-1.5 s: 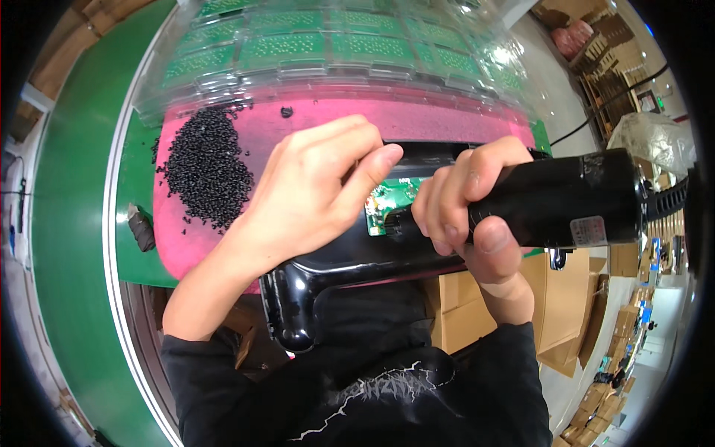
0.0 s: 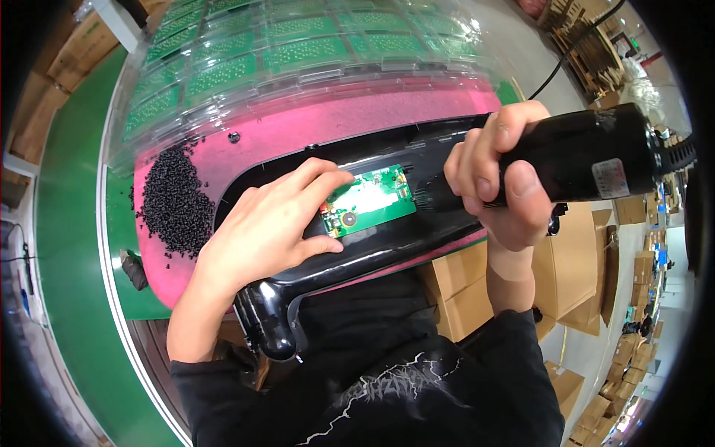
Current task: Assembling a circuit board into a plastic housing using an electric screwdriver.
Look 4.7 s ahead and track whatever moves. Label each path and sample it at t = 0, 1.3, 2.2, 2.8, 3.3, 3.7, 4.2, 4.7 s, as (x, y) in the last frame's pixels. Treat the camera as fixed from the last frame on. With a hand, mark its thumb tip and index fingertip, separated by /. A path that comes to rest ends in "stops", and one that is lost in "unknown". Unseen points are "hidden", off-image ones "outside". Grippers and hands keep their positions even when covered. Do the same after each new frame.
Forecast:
black electric screwdriver: (553, 159) (468, 110) (472, 99) stops
black plastic housing with fitted circuit board: (374, 212) (381, 235) (105, 278) (55, 282) (65, 349) stops
black plastic housing: hidden hidden (488, 328) (495, 289) (544, 235) (420, 211) (407, 217) (401, 215)
left hand: (338, 251)/(345, 182) (302, 197)/(293, 178) (49, 285)/(54, 278) (53, 323)/(56, 308) (240, 220)/(242, 152) (343, 183)/(341, 159) (328, 183)/(319, 173) (321, 158)/(320, 137)
right hand: (523, 170)/(501, 128) (461, 75)/(444, 77) (489, 334)/(492, 342) (503, 296)/(496, 298) (544, 271)/(537, 281) (492, 260)/(479, 269) (314, 29)/(304, 0) outside

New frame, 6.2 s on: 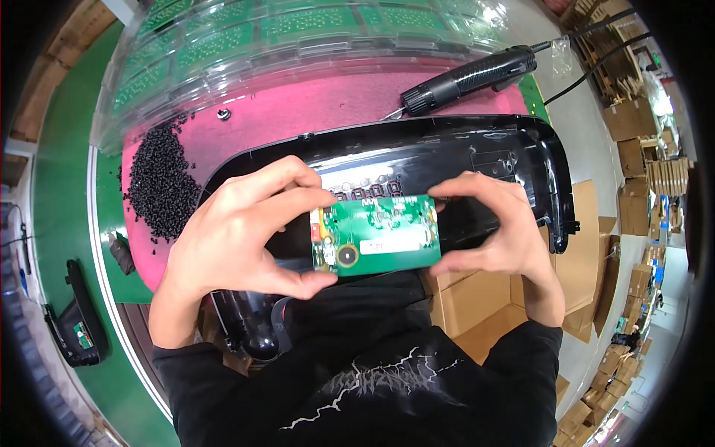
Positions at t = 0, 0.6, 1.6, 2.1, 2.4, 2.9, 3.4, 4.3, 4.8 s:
black electric screwdriver: (467, 82) (467, 82) (467, 82) (467, 82) (467, 78) (446, 41) (348, 138) (331, 157) (307, 164)
green circuit board: (375, 235) (363, 195) (350, 196) (318, 190) stops
pinch of small black screws: hidden hidden hidden hidden hidden hidden (281, 167) (295, 164) (292, 168)
left hand: (317, 269)/(332, 201) (311, 240)/(317, 175) (317, 236)/(316, 174) (234, 146)/(221, 118) (209, 188)/(204, 158) (193, 157)/(196, 142) (267, 167)/(275, 153) (282, 175)/(284, 156) (282, 180)/(275, 160)
right hand: (434, 266)/(435, 192) (417, 220)/(421, 170) (419, 215)/(418, 168) (508, 124)/(512, 92) (517, 53)/(512, 41) outside (621, 149)/(544, 30) (638, 274)/(616, 112) (600, 283)/(580, 114)

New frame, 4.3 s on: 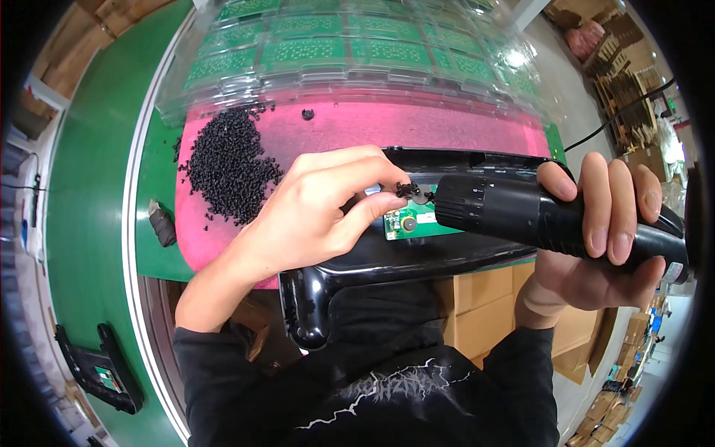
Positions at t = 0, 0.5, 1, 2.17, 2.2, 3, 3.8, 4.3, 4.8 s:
black electric screwdriver: (547, 217) (541, 219) (563, 223) (555, 168) (555, 169) (536, 252) (524, 180) (519, 156) (516, 240)
pinch of small black screws: (408, 191) (399, 194) hidden hidden hidden (401, 224) hidden hidden (395, 217)
left hand: (392, 199)/(398, 181) (386, 203)/(386, 183) (369, 181)/(375, 175) (358, 222)/(368, 218) (358, 221)/(368, 217) (392, 218)/(401, 217) (386, 173)/(367, 179) (376, 190)/(376, 180) (386, 221)/(390, 203)
right hand: (653, 287)/(651, 209) (638, 291)/(637, 210) (633, 275)/(624, 201) (568, 171)/(539, 142) (566, 166)/(537, 139) (637, 325)/(642, 260) (536, 176)/(493, 140) (482, 176)/(450, 132) (621, 316)/(607, 230)

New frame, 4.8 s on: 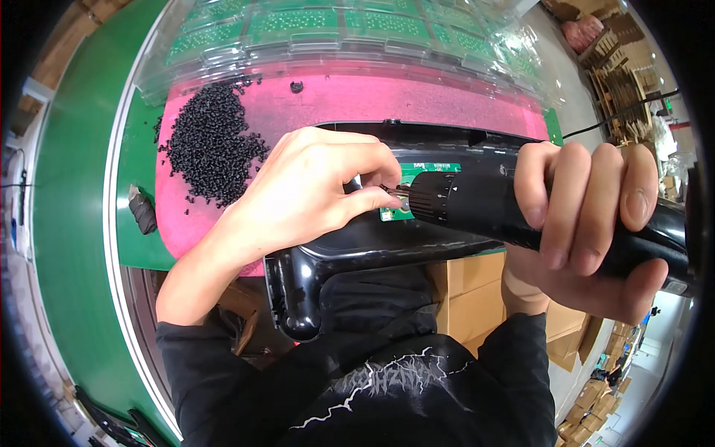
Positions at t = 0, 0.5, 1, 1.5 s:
left hand: (381, 197)/(385, 177) (389, 172)/(379, 172) (388, 183)/(374, 170) (384, 176)/(380, 165)
right hand: (650, 299)/(636, 203) (571, 264)/(536, 181) (558, 272)/(528, 186) (540, 225)/(496, 161)

